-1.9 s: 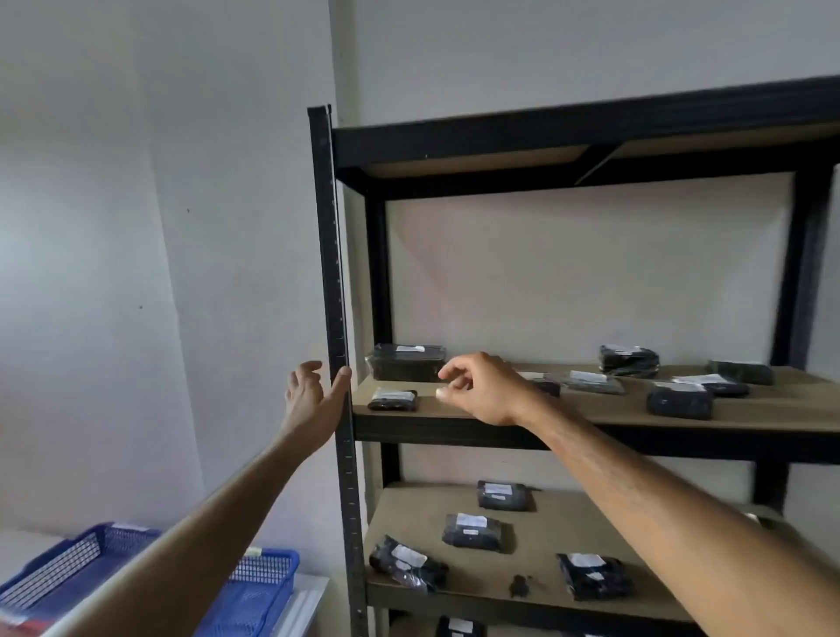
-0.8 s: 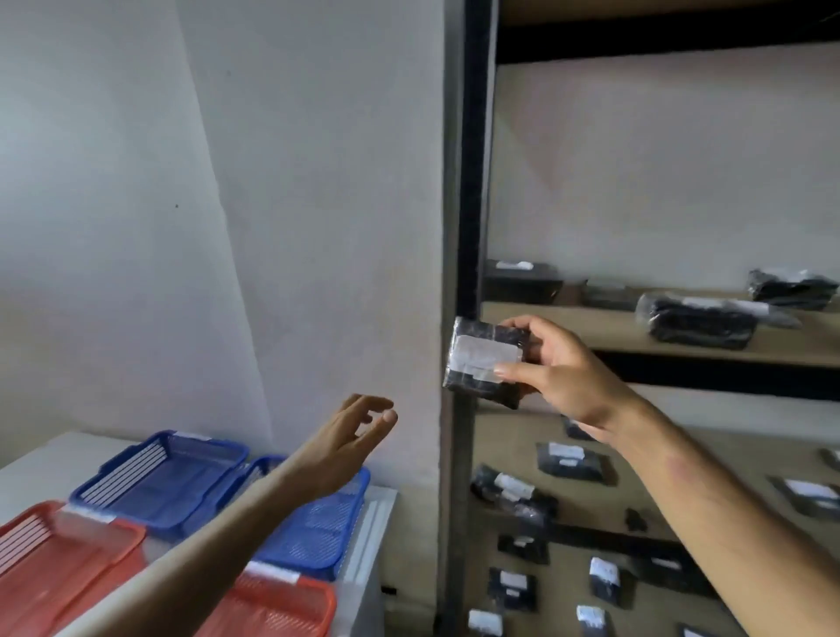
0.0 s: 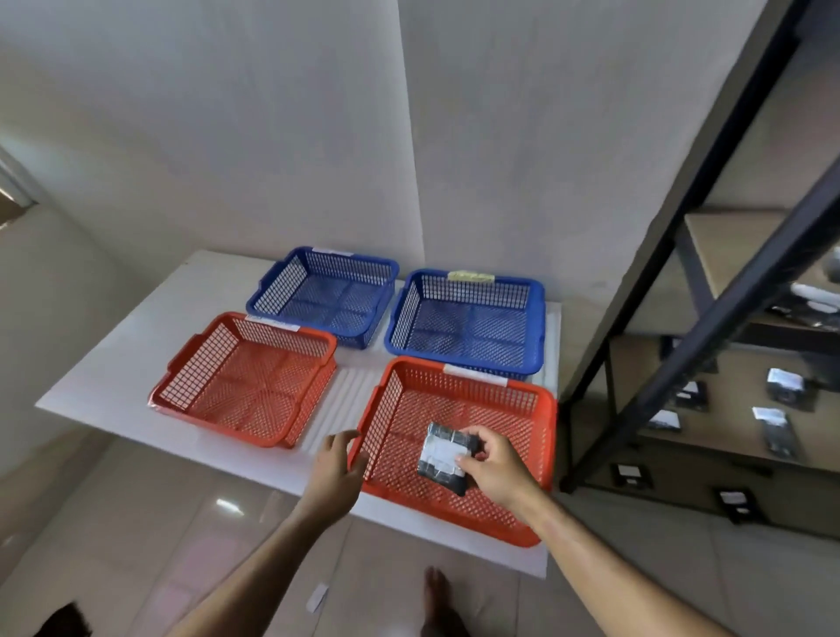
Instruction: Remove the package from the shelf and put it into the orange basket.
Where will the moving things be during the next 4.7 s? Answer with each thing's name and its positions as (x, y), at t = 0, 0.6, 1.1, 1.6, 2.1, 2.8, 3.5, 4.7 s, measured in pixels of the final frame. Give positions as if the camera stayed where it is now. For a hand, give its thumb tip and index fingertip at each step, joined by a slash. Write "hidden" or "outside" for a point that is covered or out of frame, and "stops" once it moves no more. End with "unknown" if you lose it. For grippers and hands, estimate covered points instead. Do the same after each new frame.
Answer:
small black package with white label: (448, 458) (396, 474) stops
flat black RETURN package: outside outside outside outside outside outside outside (594, 315)
left hand: (366, 449)/(359, 435) (364, 443)/(366, 450) (367, 435)/(352, 425) (483, 412)/(475, 349) outside outside outside (466, 312)/(469, 299)
right hand: (459, 463)/(455, 443) (403, 470)/(410, 449) (416, 445)/(421, 429) (540, 374)/(557, 335) outside outside outside (598, 316)/(605, 266)

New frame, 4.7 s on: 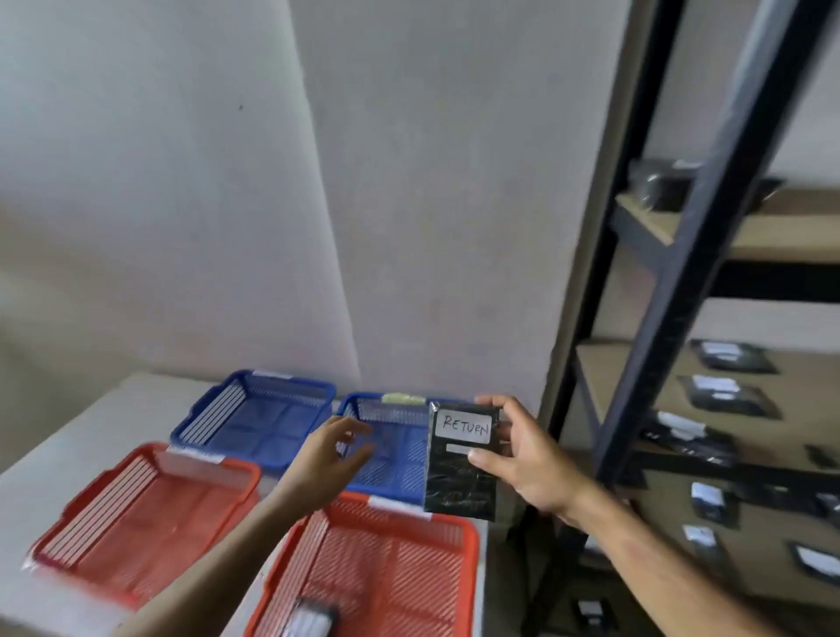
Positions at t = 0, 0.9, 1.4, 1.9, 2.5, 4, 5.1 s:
flat black RETURN package: (462, 460) (324, 561) stops
thick black plastic-wrapped package: outside outside outside outside outside (689, 443) outside
left hand: (369, 451)/(372, 437) (288, 567)/(278, 582) (301, 579)/(281, 552) (517, 470)/(512, 409) outside (543, 474)/(540, 450) (287, 599)/(280, 551)
right hand: (470, 459)/(474, 412) (336, 558)/(344, 545) (353, 559)/(363, 533) (538, 435)/(542, 401) outside (703, 457)/(717, 403) outside/(376, 625)

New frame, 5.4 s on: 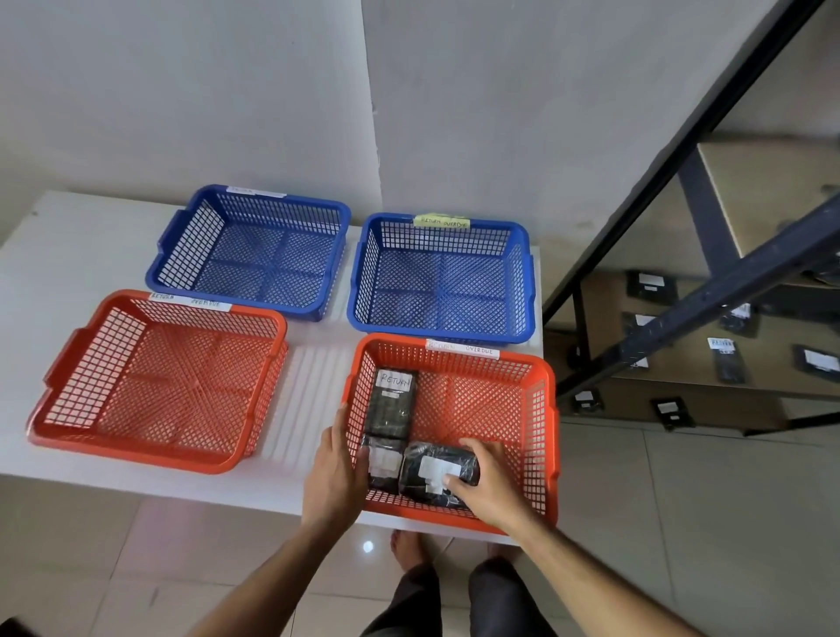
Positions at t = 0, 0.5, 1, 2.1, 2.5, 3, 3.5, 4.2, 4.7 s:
shiny gray RETURN package: outside outside outside outside outside hidden outside (493, 428) (453, 424)
left hand: (373, 441)/(344, 404) (484, 436)/(483, 372) outside outside outside outside outside (405, 494)/(392, 474) (402, 510)/(383, 495)
right hand: (444, 477)/(458, 442) (563, 422)/(580, 378) outside outside outside outside outside (499, 410)/(505, 397) (464, 422)/(471, 407)

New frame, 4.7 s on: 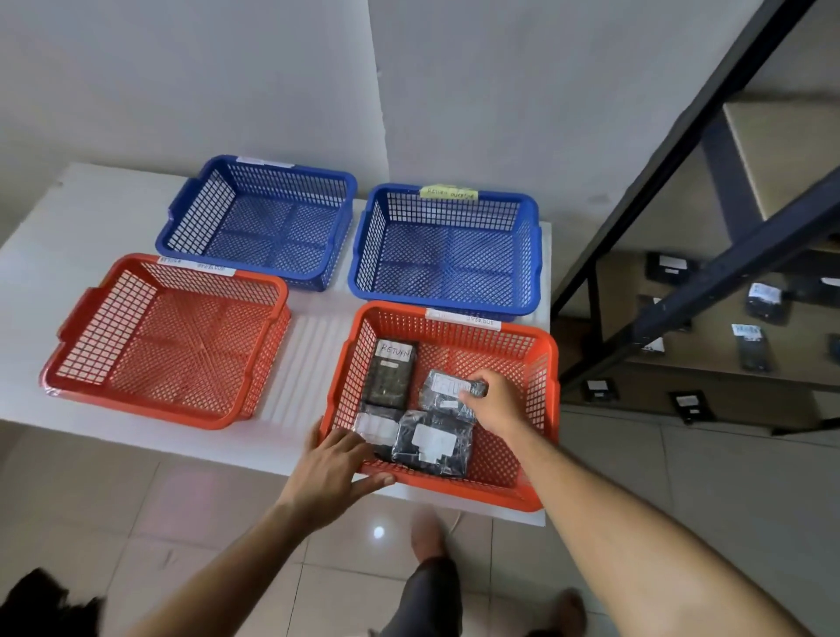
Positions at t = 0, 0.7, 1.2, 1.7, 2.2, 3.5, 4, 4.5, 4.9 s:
oblong black package with white labels: outside outside outside outside outside hidden hidden (643, 354) (487, 365)
left hand: (393, 473)/(376, 460) (464, 447)/(445, 404) outside unknown
right hand: (462, 393)/(470, 379) (527, 378)/(536, 351) outside unknown

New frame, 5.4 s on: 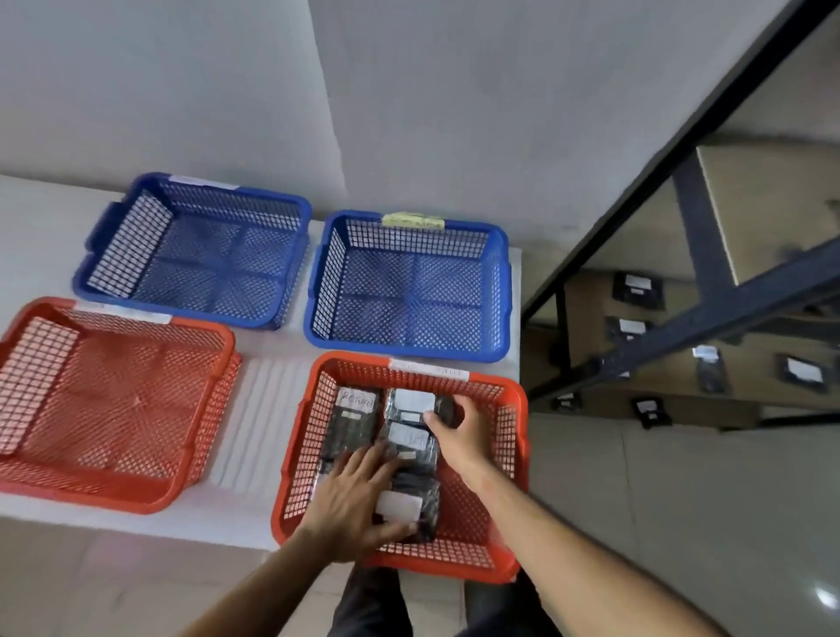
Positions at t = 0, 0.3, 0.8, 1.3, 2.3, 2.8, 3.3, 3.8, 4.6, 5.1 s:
dark gray package with white label: outside outside outside outside outside outside outside outside (569, 498) (476, 500)
left hand: (419, 524)/(403, 458) (407, 583)/(397, 461) (409, 577)/(396, 461) (495, 569)/(483, 455) outside outside outside outside (410, 528)/(336, 493) (337, 475)/(285, 420)
right hand: (426, 413)/(444, 398) (421, 413)/(443, 396) (423, 418)/(441, 398) (518, 455)/(527, 417) unknown

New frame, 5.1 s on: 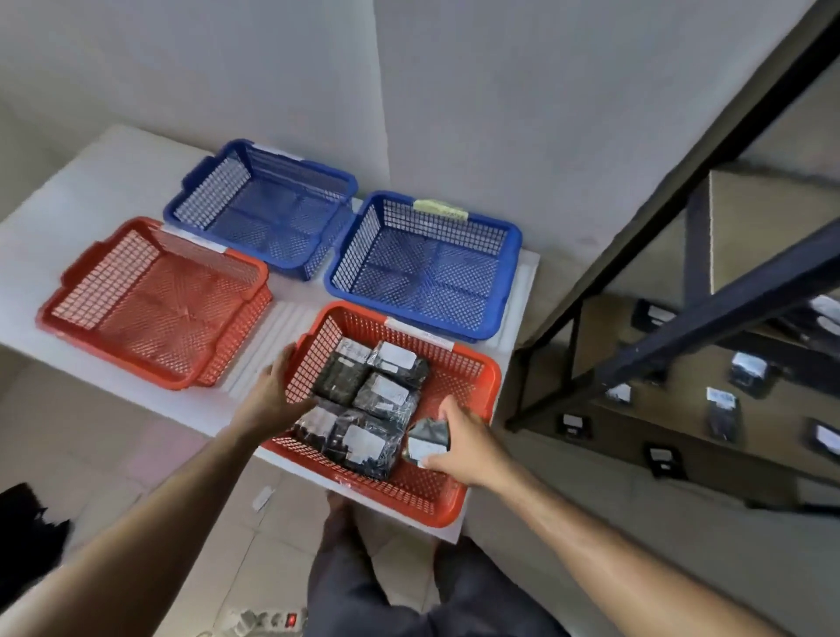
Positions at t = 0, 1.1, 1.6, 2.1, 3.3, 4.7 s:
dark gray package with white label: (428, 443) (412, 473) (412, 487) hidden hidden hidden
left hand: (321, 401)/(291, 346) (304, 387)/(297, 338) (409, 428)/(438, 383) outside outside outside
right hand: (422, 463)/(441, 425) (416, 482)/(430, 448) (548, 476)/(569, 446) outside unknown

